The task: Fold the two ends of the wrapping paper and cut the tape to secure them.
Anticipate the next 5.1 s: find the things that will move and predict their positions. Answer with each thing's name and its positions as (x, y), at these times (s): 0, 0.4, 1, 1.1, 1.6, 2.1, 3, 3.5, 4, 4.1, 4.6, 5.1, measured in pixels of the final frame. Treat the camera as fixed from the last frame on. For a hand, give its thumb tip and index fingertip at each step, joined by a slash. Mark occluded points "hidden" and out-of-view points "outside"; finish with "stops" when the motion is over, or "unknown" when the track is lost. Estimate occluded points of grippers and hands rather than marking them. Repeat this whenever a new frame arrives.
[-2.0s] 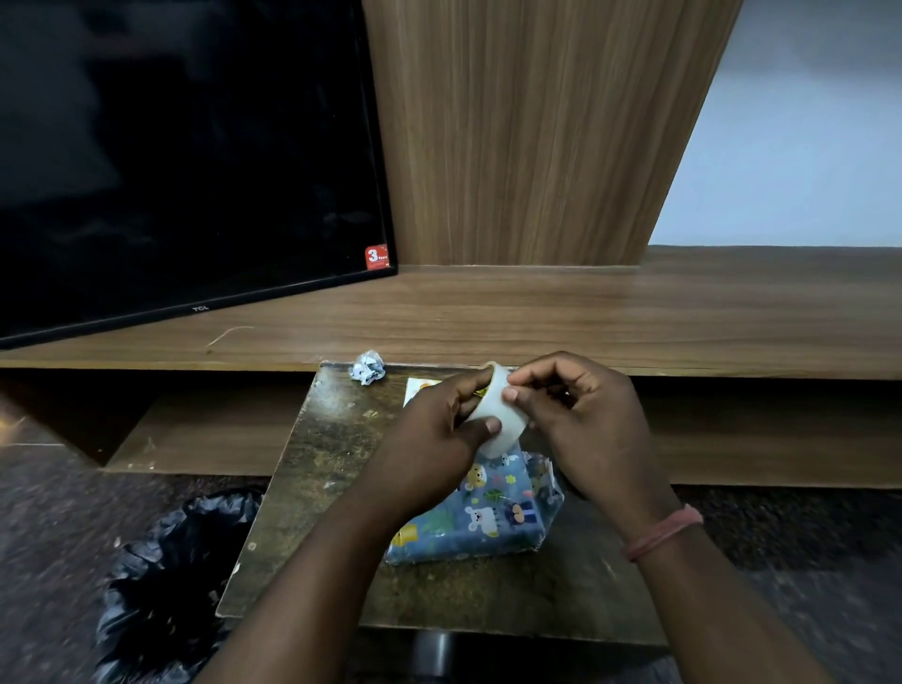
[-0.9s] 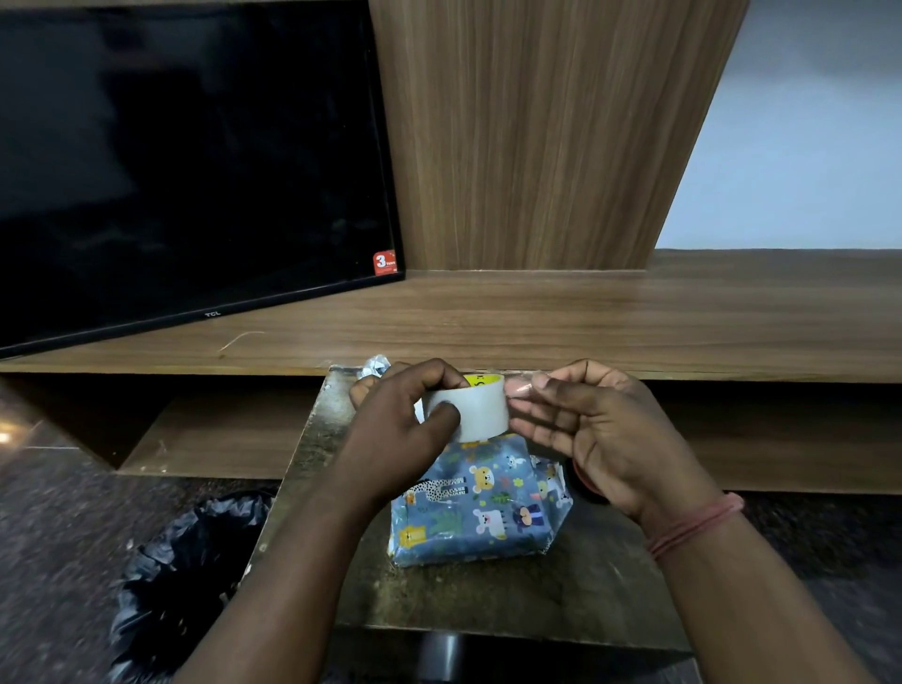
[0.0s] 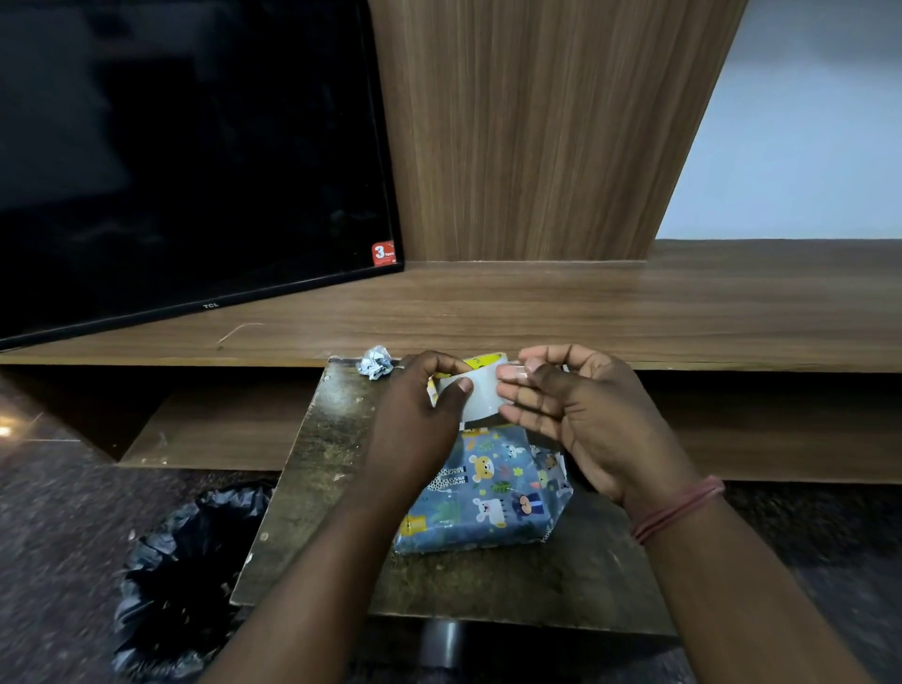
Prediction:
roll of clear tape with yellow core: (475, 388) (447, 396) (478, 385) (490, 382) (502, 423) (510, 431) (523, 412) (502, 386) (509, 390) (510, 389) (503, 377) (503, 382)
black and orange scissors: hidden (591, 428) (591, 428) (591, 428) (591, 428) (591, 428) (591, 428) (586, 426) (584, 421) (584, 422) (577, 362) (598, 363)
left hand: (465, 381)/(466, 378) (439, 405)/(465, 410) (460, 421)/(465, 424) (460, 420)/(474, 426) (469, 429)/(472, 424) (465, 430)/(467, 440) (482, 431)/(490, 431) (487, 405)/(491, 404) (488, 411)/(483, 414) (483, 410)/(478, 418) (476, 392)/(461, 406) (474, 406)/(465, 415)
right hand: (527, 365)/(517, 362) (466, 407)/(447, 391) (444, 445)/(434, 421) (437, 447)/(441, 416) (516, 456)/(492, 410) (516, 402)/(514, 409) (539, 372)/(540, 369) (586, 429)/(613, 444) (590, 448)/(608, 453) (588, 446)/(603, 457) (541, 371)/(534, 379) (533, 383)/(550, 367)

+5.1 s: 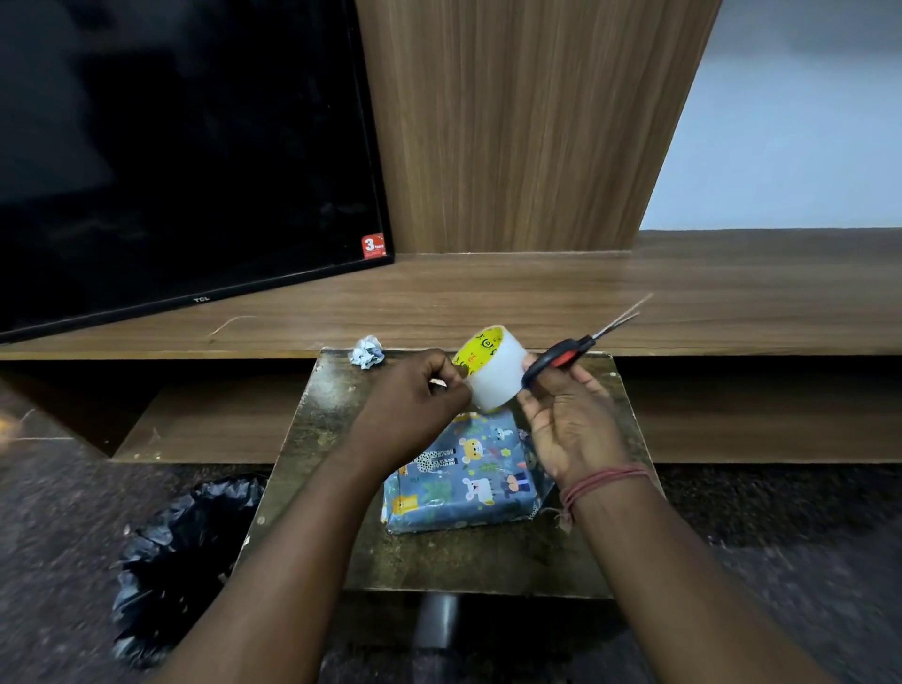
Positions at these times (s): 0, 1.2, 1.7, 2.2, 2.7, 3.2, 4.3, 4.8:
roll of clear tape with yellow core: (490, 367) (514, 371) (502, 364) (484, 369) (478, 367) (504, 372) (423, 353) (427, 351)
black and orange scissors: (579, 346) (593, 348) (588, 351) (564, 334) (548, 316) (587, 361) (517, 437) (510, 419)
left hand: (463, 389)/(454, 398) (472, 377)/(470, 388) (459, 398)/(464, 387) (450, 400)/(461, 385) (444, 397)/(460, 382) (464, 396)/(471, 391) (421, 393)/(422, 395) (427, 393)/(433, 396)
right hand: (519, 367)/(536, 351) (536, 361)/(546, 355) (536, 356)/(542, 349) (513, 356)/(533, 347) (504, 354)/(545, 329) (533, 365)/(543, 361) (548, 441)/(498, 467) (546, 429)/(487, 444)

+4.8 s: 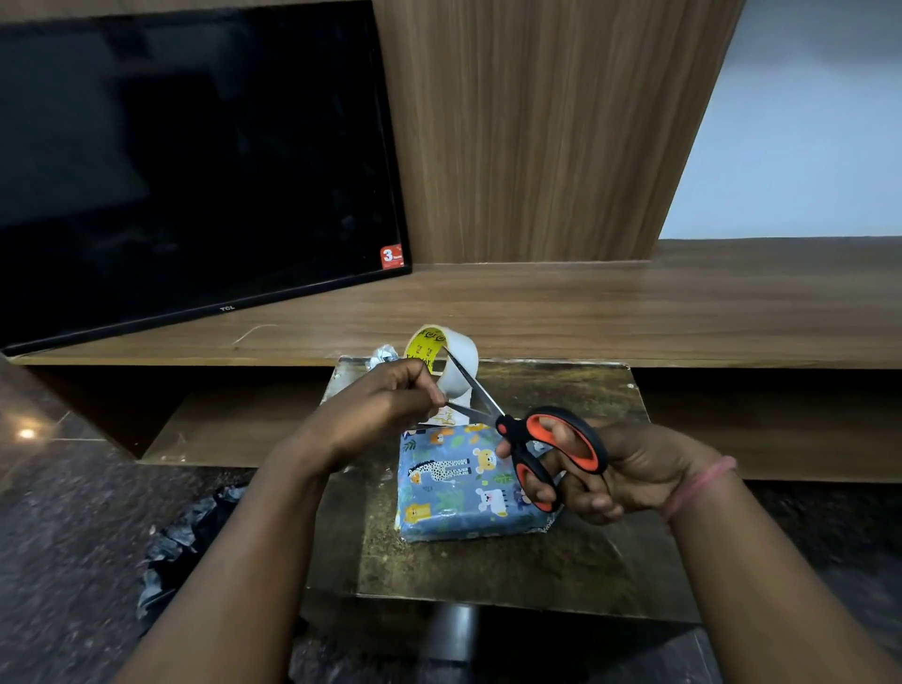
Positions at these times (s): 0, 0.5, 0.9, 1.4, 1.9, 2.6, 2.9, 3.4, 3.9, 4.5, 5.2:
roll of clear tape with yellow core: (441, 361) (462, 365) (460, 362) (476, 366) (481, 366) (475, 395) (475, 395) (474, 391) (596, 359) (562, 399) (576, 395)
black and orange scissors: (516, 432) (517, 429) (514, 419) (512, 424) (505, 426) (572, 400) (588, 428) (593, 452) stops
small strip of clear tape: hidden hidden hidden hidden hidden hidden hidden hidden (467, 395) (484, 393) (496, 385)
left hand: (440, 403)/(446, 406) (430, 410)/(439, 406) (426, 411)/(436, 407) (444, 423)/(454, 417) (445, 423)/(455, 420) (469, 414)/(465, 412) (464, 414)/(464, 415) (468, 415)/(464, 420) (463, 387)/(474, 392) (479, 396)/(496, 393) (483, 401)/(505, 387)
right hand: (557, 440)/(500, 454) (564, 437)/(503, 453) (571, 441)/(503, 444) (551, 444)/(489, 442) (536, 449)/(486, 450) (546, 402)/(557, 403) (598, 447)/(604, 453) (472, 383)/(520, 380) (601, 356)/(616, 389) (552, 339)/(572, 393) (518, 365)/(519, 372)

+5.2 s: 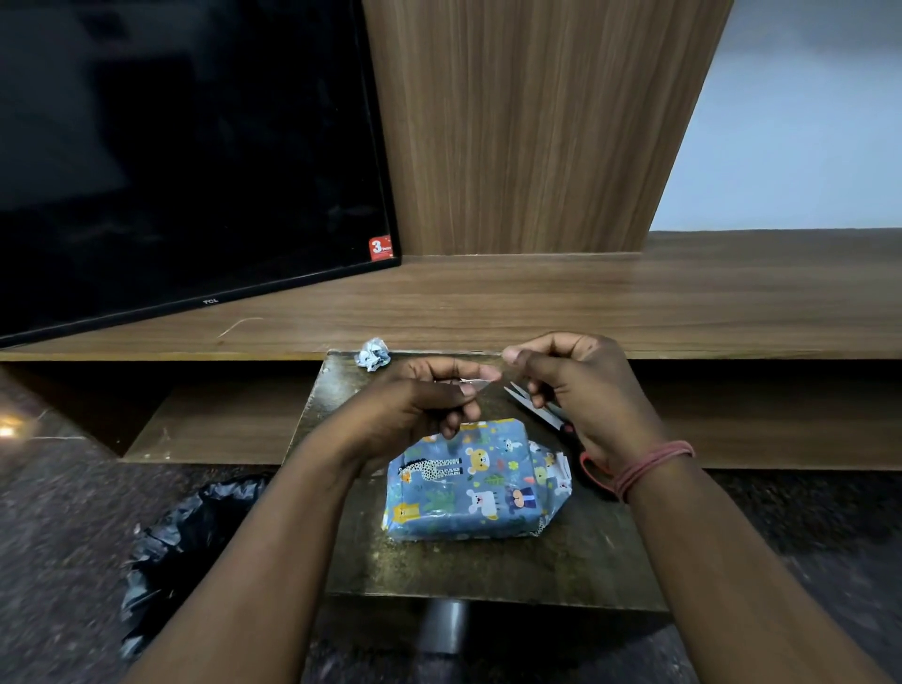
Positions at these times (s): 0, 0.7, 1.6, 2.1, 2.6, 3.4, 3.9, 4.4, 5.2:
black and orange scissors: (564, 427) (579, 436) (567, 417) (542, 420) (518, 412) (516, 398) (509, 394) (555, 360) (631, 445)
small strip of clear tape: (489, 378) (502, 381) (469, 373) (446, 343) (456, 349) (476, 357) (475, 356) (467, 348) (490, 396)
left hand: (476, 394)/(498, 380) (478, 416)/(503, 393) (463, 402)/(476, 374) (438, 366)/(458, 348) (446, 378)/(467, 357) (457, 386)/(476, 367) (459, 386)/(483, 365) (457, 390)/(477, 355) (476, 452)/(499, 397)
right hand: (511, 357)/(513, 365) (600, 422)/(614, 436) (577, 461)/(583, 456) (570, 458)/(550, 465) (541, 445)/(527, 458) (539, 424)/(511, 441) (539, 436)/(510, 439) (575, 414)/(530, 404) (617, 455)/(614, 449)

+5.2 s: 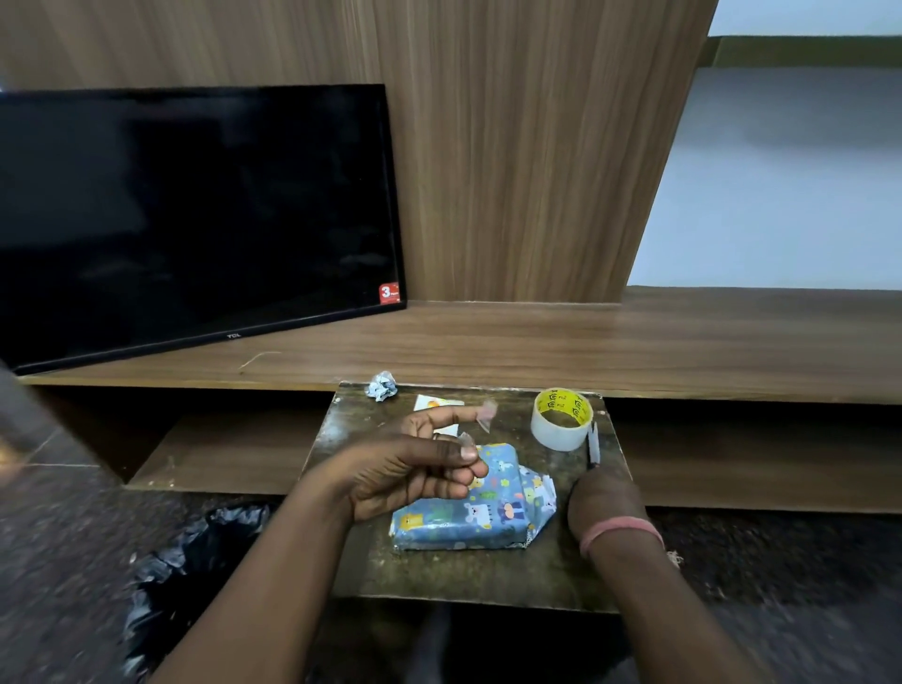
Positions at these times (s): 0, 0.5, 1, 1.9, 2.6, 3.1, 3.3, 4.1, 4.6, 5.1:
black and orange scissors: (593, 448) (571, 464) stops
box wrapped in blue patterned paper: (472, 505) (472, 505) (455, 484) (487, 435) (485, 452) stops
small strip of clear tape: (486, 416) hidden hidden hidden (474, 353) (473, 358) (475, 357) (478, 378) stops
left hand: (474, 460)/(493, 418) (432, 449)/(421, 402) (433, 449)/(439, 414) (470, 409)/(426, 341) (450, 417)/(465, 349) (471, 430)/(469, 354) (474, 429)/(468, 354) (467, 433)/(473, 373) (472, 439)/(478, 383) (468, 436)/(478, 375)
right hand: (594, 475)/(593, 472) (536, 448)/(549, 469) (478, 468)/(494, 476) (509, 409)/(525, 395) (530, 413)/(500, 410) (480, 440)/(491, 416) (483, 429)/(490, 409) (515, 437)/(491, 422) (508, 451)/(498, 433) (465, 408)/(489, 372)

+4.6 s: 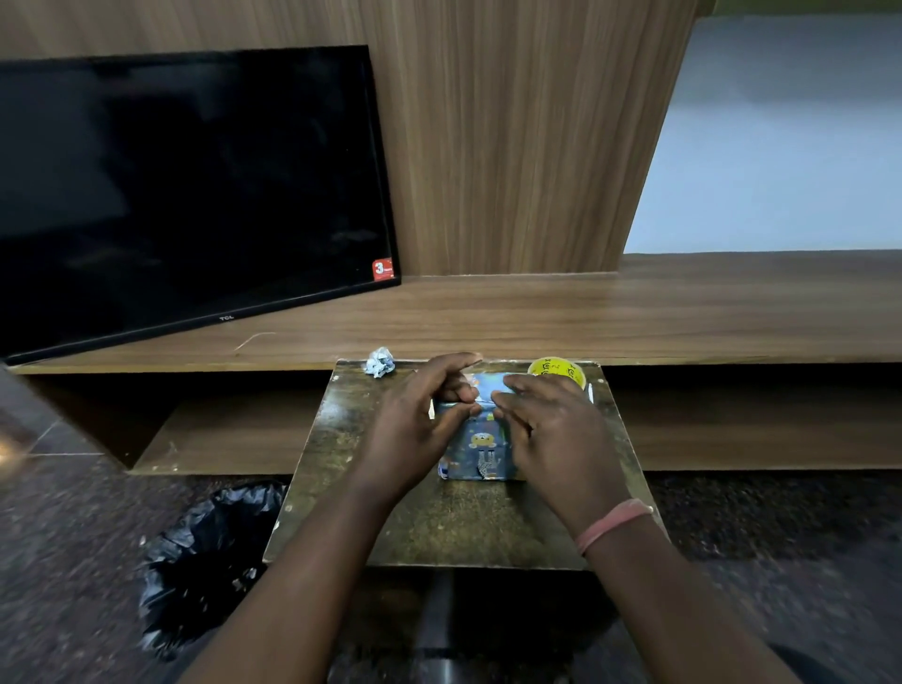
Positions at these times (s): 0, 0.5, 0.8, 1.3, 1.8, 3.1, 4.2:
small strip of clear tape: (477, 350) (478, 352) (476, 346) (482, 340) (491, 324) hidden hidden
left hand: (472, 409)/(476, 353) (468, 406)/(476, 344) (474, 406)/(473, 343) (474, 403)/(475, 342) (476, 404)/(478, 322) (473, 404)/(470, 312) (484, 420)/(477, 320)
right hand: (509, 419)/(498, 402) (465, 377)/(487, 341) (484, 353)/(484, 341) (486, 346)/(483, 329) (505, 334)/(499, 328) (492, 414)/(487, 404) (493, 390)/(491, 393)

